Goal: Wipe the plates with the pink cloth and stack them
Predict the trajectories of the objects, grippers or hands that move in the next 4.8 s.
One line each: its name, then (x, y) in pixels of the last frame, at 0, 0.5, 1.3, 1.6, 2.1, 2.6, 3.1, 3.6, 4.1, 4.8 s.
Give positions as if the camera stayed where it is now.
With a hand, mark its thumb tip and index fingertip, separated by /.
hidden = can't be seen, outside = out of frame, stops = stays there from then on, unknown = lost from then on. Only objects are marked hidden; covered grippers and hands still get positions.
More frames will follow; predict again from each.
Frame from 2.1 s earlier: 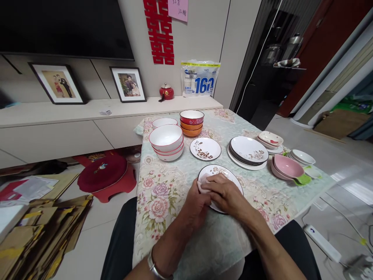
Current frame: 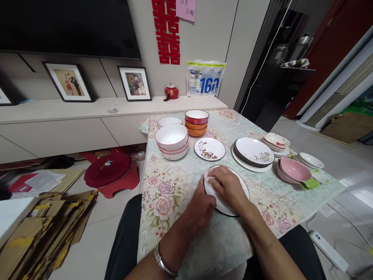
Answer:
white floral plate with dark rim: (227, 191) (226, 190) (227, 189) (226, 190) (226, 190) (226, 191) (228, 192) (229, 196) (227, 198) (228, 200)
pink cloth: (211, 182) (220, 183) (225, 198) (228, 205) (229, 174) (228, 176) (237, 187) (236, 187) (228, 178) (227, 177)
left hand: (216, 206)/(217, 175) (218, 204)/(217, 173) (219, 202)/(217, 176) (219, 191)/(216, 173) (219, 200)/(213, 173) (218, 201)/(214, 174) (216, 192)/(213, 177) (216, 198)/(215, 174) (215, 202)/(211, 183) (218, 204)/(216, 177)
right hand: (213, 178)/(209, 177) (222, 184)/(216, 185) (216, 184)/(213, 186) (228, 207)/(225, 210) (231, 175)/(227, 173) (230, 177)/(225, 175) (236, 181)/(230, 178) (235, 181)/(227, 177) (231, 176)/(225, 173) (231, 176)/(224, 174)

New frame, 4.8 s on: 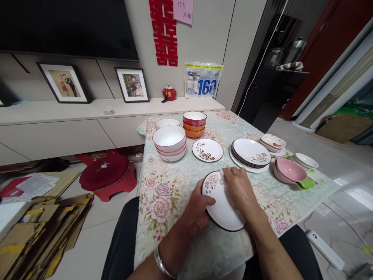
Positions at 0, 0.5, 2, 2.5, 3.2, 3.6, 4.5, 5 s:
white floral plate with dark rim: (226, 201) (225, 203) (223, 202) (223, 199) (221, 198) (220, 198) (216, 194) (217, 194)
pink cloth: (224, 178) (205, 178) (215, 176) (216, 174) (222, 175) (221, 178) (228, 198) (202, 176)
left hand: (216, 205)/(213, 178) (214, 201)/(207, 183) (211, 198)/(206, 180) (212, 196)/(209, 174) (212, 194)/(208, 173) (209, 196)/(204, 174) (203, 179)/(202, 171) (198, 174)/(210, 173)
right hand: (228, 177)/(222, 175) (215, 183)/(205, 173) (222, 181)/(214, 174) (224, 181)/(215, 170) (226, 179)/(220, 172) (225, 180)/(220, 174) (228, 187)/(226, 189) (206, 187)/(198, 178)

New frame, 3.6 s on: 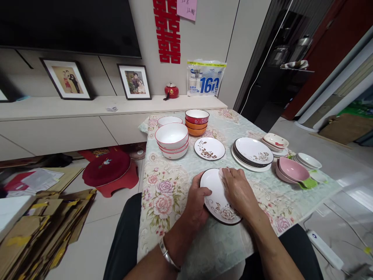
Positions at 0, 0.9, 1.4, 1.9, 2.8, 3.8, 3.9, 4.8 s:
pink cloth: (223, 177) (229, 196) (204, 174) (225, 182) (215, 174) (224, 199) (225, 187) (206, 175)
left hand: (211, 193)/(206, 172) (205, 176)/(205, 169) (201, 171)/(213, 171) (201, 171)/(217, 171) (200, 172)/(213, 170) stops
right hand: (227, 178)/(222, 173) (230, 185)/(228, 188) (208, 185)/(201, 175) (226, 183)/(219, 179) (218, 176)/(212, 174) (226, 200)/(218, 203) (228, 188)/(220, 188) (209, 179)/(204, 179)

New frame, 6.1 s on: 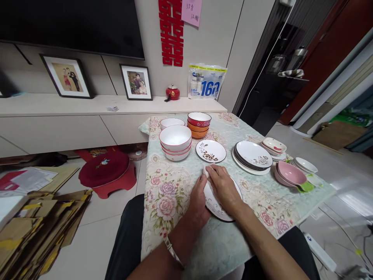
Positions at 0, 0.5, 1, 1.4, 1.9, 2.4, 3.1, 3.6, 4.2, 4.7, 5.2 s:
white floral plate with dark rim: (223, 195) (219, 195) (219, 193) (222, 191) (220, 193) (220, 190) (244, 182) (229, 190) stops
pink cloth: (207, 174) (231, 196) (227, 193) (205, 193) (226, 193) (216, 197) (273, 200) (251, 183) (205, 182) (207, 184) (235, 184)
left hand: (207, 174)/(211, 170) (209, 178)/(209, 172) (208, 177)/(208, 171) (202, 173)/(214, 177) (202, 174)/(215, 175) (201, 172)/(213, 172) (213, 174)/(217, 174) (225, 187)/(221, 176) (221, 197)/(218, 180) (222, 201)/(219, 176) (220, 200)/(220, 175)
right hand: (211, 177)/(205, 169) (236, 193)/(231, 184) (232, 191)/(226, 184) (207, 190)/(198, 180) (227, 203)/(219, 191) (222, 208)/(209, 197) (259, 181)/(258, 172) (242, 177)/(244, 171) (208, 180)/(201, 180) (208, 179)/(202, 178) (234, 176)/(231, 172)

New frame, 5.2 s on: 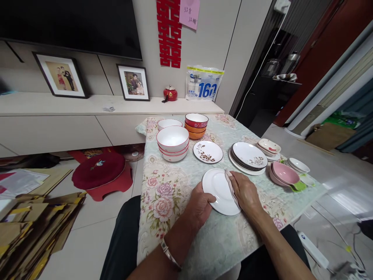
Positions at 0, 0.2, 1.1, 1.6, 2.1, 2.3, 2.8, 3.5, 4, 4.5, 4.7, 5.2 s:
white floral plate with dark rim: (223, 191) (223, 192) (223, 189) (222, 191) (222, 191) (222, 190) (215, 175) (221, 173) (252, 147) (252, 154) stops
pink cloth: (231, 184) (236, 192) (207, 192) (216, 186) (229, 187) (231, 194) (230, 206) (231, 201) stops
left hand: (217, 200)/(217, 176) (221, 198)/(217, 176) (207, 175)/(217, 176) (213, 182)/(215, 177) (216, 185)/(215, 177) (215, 185)/(214, 177) (203, 176)/(199, 164) (206, 176)/(204, 163) (212, 182)/(214, 176) (216, 182)/(217, 177) (217, 182)/(218, 177) (218, 186)/(218, 179)
right hand: (231, 177)/(228, 173) (235, 180)/(232, 178) (214, 207)/(202, 198) (219, 190)/(212, 179) (230, 185)/(227, 174) (233, 193)/(232, 180) (230, 186)/(226, 181) (241, 177)/(237, 172) (264, 161)/(260, 157) (262, 171)/(251, 164) (261, 170)/(250, 164) (259, 172)/(248, 163)

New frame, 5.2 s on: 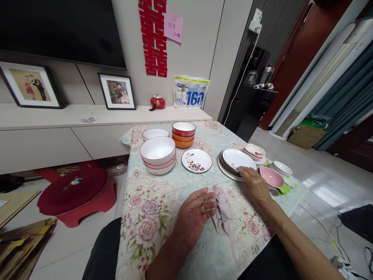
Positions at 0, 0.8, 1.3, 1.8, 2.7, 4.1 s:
white floral plate with dark rim: (197, 160) (193, 160) (192, 164) (199, 176) (212, 183) (215, 192)
pink cloth: (223, 211) (223, 211) (223, 211) (216, 208) (209, 184) (197, 186)
left hand: (207, 198)/(208, 190) (201, 195)/(201, 190) (188, 186)/(194, 182) (198, 192)/(193, 177) (203, 188)/(199, 177) (205, 202)/(204, 185)
right hand: (248, 177)/(237, 169) (204, 173)/(200, 171) (204, 183)/(201, 184) (217, 215)/(213, 194) (215, 184)/(213, 182) (206, 184)/(202, 182)

